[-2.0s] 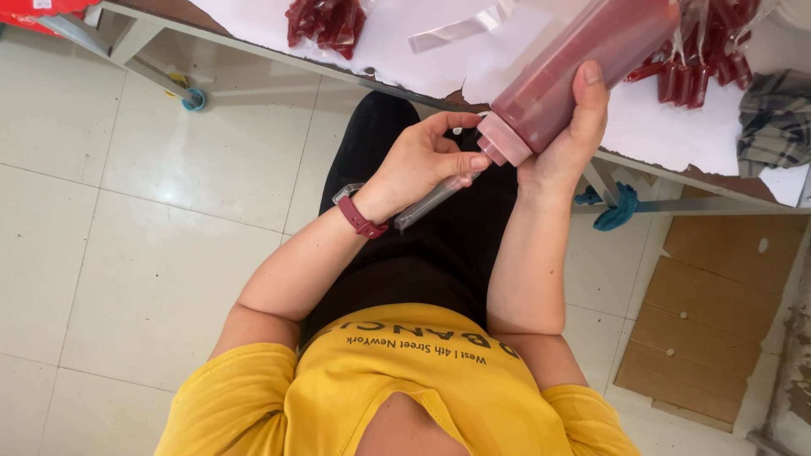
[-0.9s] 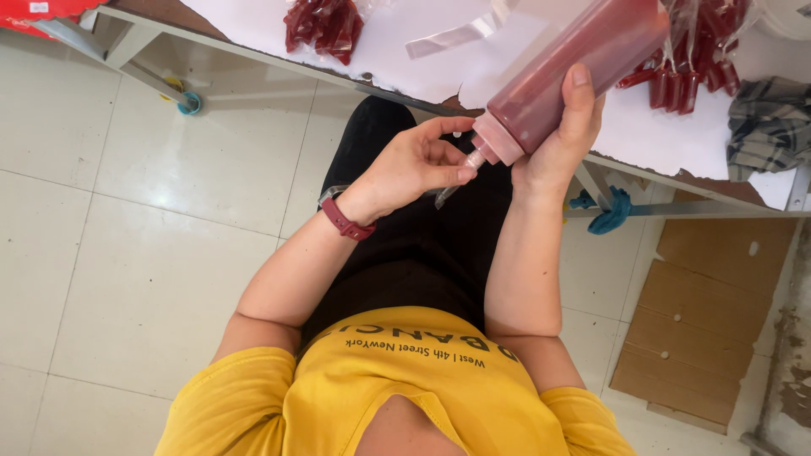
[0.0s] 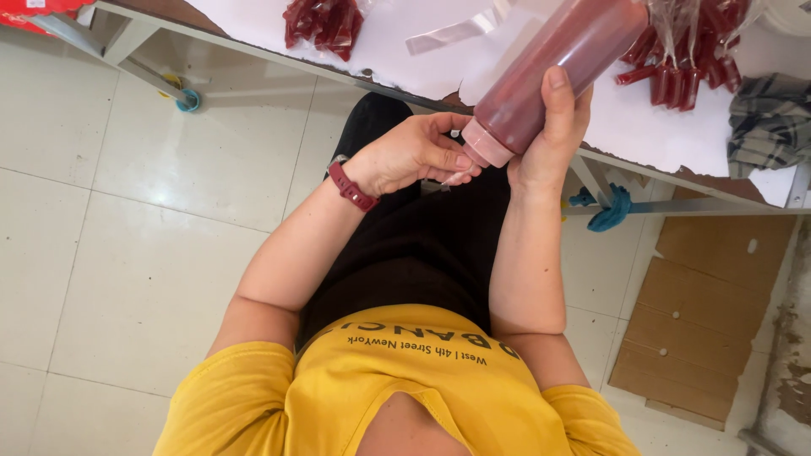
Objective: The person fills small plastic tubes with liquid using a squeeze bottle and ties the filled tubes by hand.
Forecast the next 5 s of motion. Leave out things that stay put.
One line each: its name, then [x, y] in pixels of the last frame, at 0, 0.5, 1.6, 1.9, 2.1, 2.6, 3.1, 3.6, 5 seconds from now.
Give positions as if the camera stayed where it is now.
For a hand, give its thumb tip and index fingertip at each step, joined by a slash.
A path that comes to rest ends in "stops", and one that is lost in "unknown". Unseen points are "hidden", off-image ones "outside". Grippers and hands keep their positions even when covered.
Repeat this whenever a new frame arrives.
squeeze bottle of red sauce: [555, 73] [577, 61] [583, 56] [594, 54] [589, 53] [590, 55] [626, 59] [636, 55] [626, 50]
small clear plastic tube: [456, 176] [458, 177] [461, 176] [465, 177] [462, 177] [463, 177] [389, 117] hidden hidden
left hand: [467, 159]/[481, 126] [470, 161]/[493, 116] [481, 155]/[509, 104] [483, 154]/[512, 102] [483, 153]/[509, 103] [487, 151]/[511, 101] [408, 82]/[416, 30] outside outside
right hand: [559, 78]/[563, 44] [564, 69]/[612, 15] [571, 44]/outside [579, 41]/outside [575, 42]/outside [585, 41]/outside [695, 54]/[644, 15] [651, 69]/[598, 35] [473, 121]/[467, 111]

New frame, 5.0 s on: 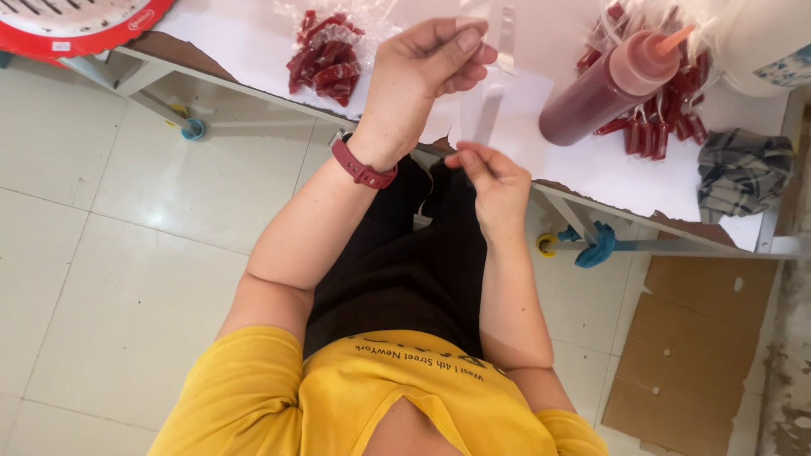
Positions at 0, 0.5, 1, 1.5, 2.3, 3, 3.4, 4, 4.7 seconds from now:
squeeze bottle of red sauce: [606, 91] [606, 91] [606, 91] [606, 91] [606, 91] [606, 91] [606, 91] [606, 91] [610, 71]
small clear plastic tube: [466, 86] [441, 118] [441, 204] [472, 182] [467, 174] [477, 161] [508, 173] [506, 171] [441, 148]
left hand: [468, 37]/[480, 30] [401, 31]/[417, 32] [471, 170]/[469, 168] [469, 186]/[457, 185] [461, 173]/[461, 176] [467, 168]/[482, 145] [469, 229]/[475, 219] [470, 224]/[472, 216] [447, 140]/[450, 134]
right hand: [466, 154]/[460, 146] [464, 183]/[460, 174] [481, 182]/[505, 148] [482, 178]/[482, 183] [506, 158]/[497, 151] [485, 156]/[493, 150] [566, 118]/[577, 116] [581, 104]/[587, 105] [631, 95]/[594, 46]

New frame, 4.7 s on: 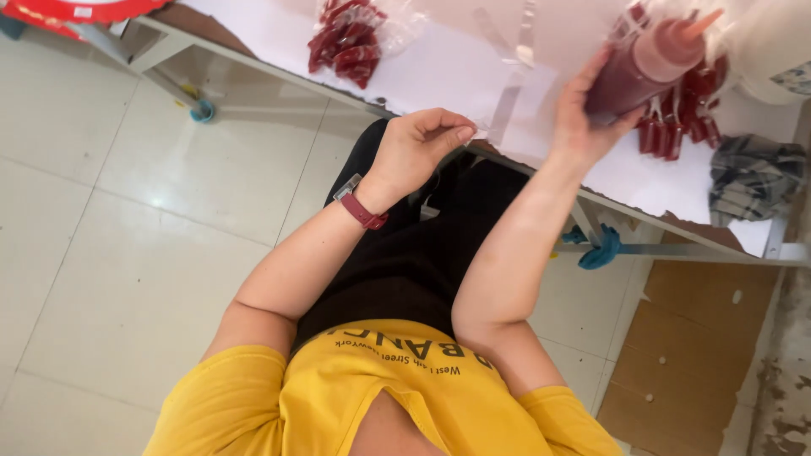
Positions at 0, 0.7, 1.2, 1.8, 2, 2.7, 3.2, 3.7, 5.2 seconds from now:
squeeze bottle of red sauce: [640, 70] [655, 139] [581, 120] [554, 142] [566, 114] [628, 109] [620, 111] [616, 113] [627, 107]
small clear plastic tube: [459, 142] [462, 171] [439, 202] [416, 233] [409, 243] [472, 213] [480, 210] [486, 202] [504, 196]
left hand: [465, 133]/[469, 128] [461, 177]/[461, 165] [489, 178]/[487, 163] [504, 197]/[500, 128] [498, 196]/[494, 143] [500, 190]/[490, 135] [498, 199]/[495, 156] [500, 194]/[500, 149] [503, 185]/[521, 146]
right hand: [657, 97]/[622, 44] [686, 169]/[629, 119] [608, 127]/[598, 87] [610, 120]/[609, 77] [606, 108]/[584, 82] [628, 117]/[592, 95] [627, 120]/[596, 99] [611, 121]/[614, 85] [582, 108]/[620, 72]

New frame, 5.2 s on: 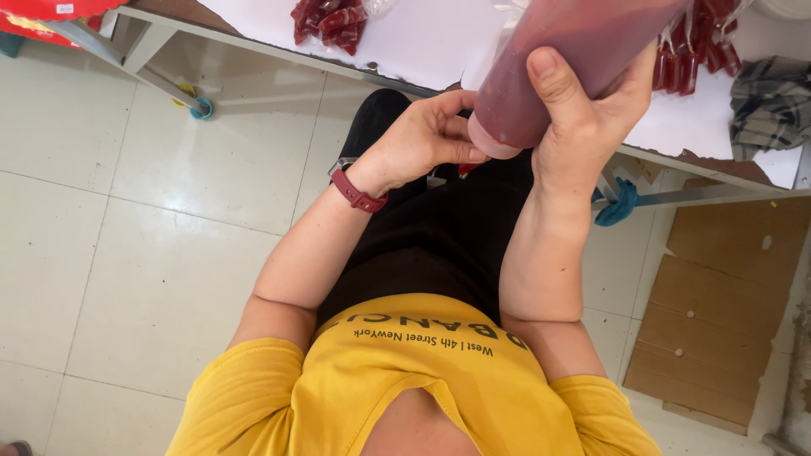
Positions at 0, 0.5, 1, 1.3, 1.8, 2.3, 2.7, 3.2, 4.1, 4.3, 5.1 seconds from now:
squeeze bottle of red sauce: hidden hidden [566, 54] [566, 53] [608, 42] [647, 61] [637, 24] stops
small clear plastic tube: [465, 170] [466, 175] [466, 177] [463, 178] [438, 170] [336, 58] outside stops
small clear plastic tube: hidden hidden hidden hidden hidden hidden [482, 40] [492, 41] [433, 63] [444, 75] [475, 125]
left hand: [482, 153]/[499, 106] [482, 155]/[498, 103] [487, 152]/[503, 96] [488, 150]/[503, 94] [458, 145]/[475, 91] outside [496, 28]/[486, 33] outside outside outside [481, 125]/[479, 121]
right hand: [546, 57]/[593, 8] [556, 49]/[599, 5] [569, 41]/outside [586, 34]/outside [673, 32]/outside [645, 79]/[594, 53] [632, 106]/[569, 63] [528, 79]/[559, 45] [487, 119]/[479, 120] [482, 129]/[479, 114] [501, 113]/[501, 117]

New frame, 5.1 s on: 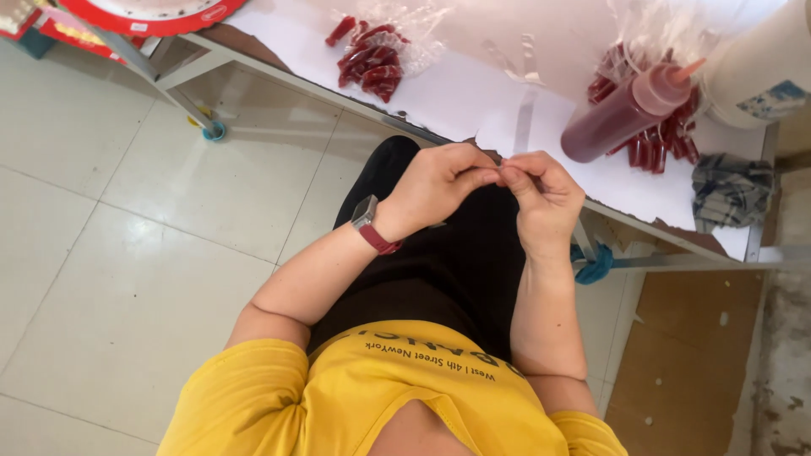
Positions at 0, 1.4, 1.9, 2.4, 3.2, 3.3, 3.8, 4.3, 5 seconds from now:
squeeze bottle of red sauce: [623, 114] [623, 114] [623, 114] [623, 114] [621, 136] [642, 135] [691, 131] [605, 104] [598, 110]
small clear plastic tube: [488, 175] [463, 205] [520, 181] [506, 185] [482, 167] [486, 168] [488, 179] [456, 212] [422, 243]
left hand: [494, 175]/[492, 172] [496, 169]/[507, 147] [508, 207]/[512, 202] [477, 211]/[477, 164] [479, 171]/[481, 162] [478, 176]/[479, 165] [479, 186]/[481, 175] [488, 185]/[480, 140] [498, 201]/[490, 130]
right hand: [511, 168]/[509, 172] [509, 156]/[521, 154] [540, 140]/[561, 144] [547, 143]/[558, 147] [644, 156]/[617, 123] [657, 169]/[632, 129] [655, 167]/[619, 140] [579, 121]/[583, 90] [577, 118]/[574, 93]

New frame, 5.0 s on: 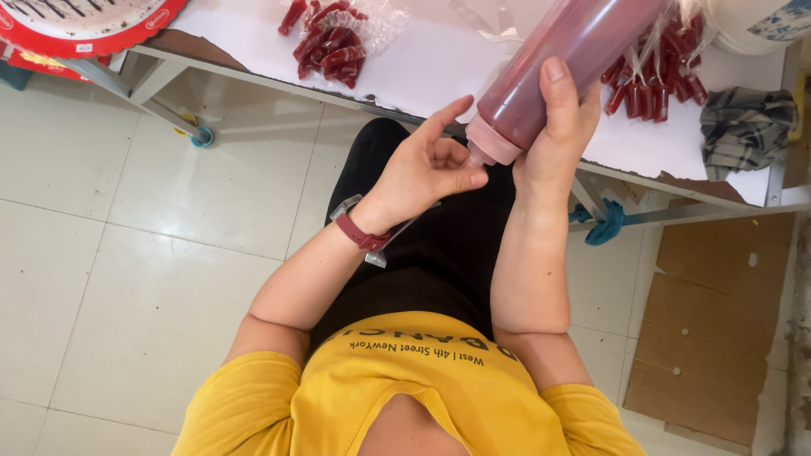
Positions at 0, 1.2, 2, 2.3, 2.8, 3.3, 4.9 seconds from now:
squeeze bottle of red sauce: [564, 63] [570, 64] [577, 60] [566, 60] [573, 60] [567, 61] [608, 88]
small clear plastic tube: [405, 228] [446, 203] [442, 184] [437, 187] [453, 180] [456, 180] hidden
left hand: [482, 175]/[468, 94] [482, 166]/[475, 113] [473, 159]/[467, 98] [471, 160]/[477, 102] [471, 163]/[481, 111] [473, 166]/[488, 102] outside
right hand: [559, 69]/[560, 36] [565, 72]/[571, 41] [555, 77]/[583, 29] [554, 69]/[584, 19] [553, 65]/[591, 20] [544, 66]/[582, 22] [623, 90]/[582, 70]

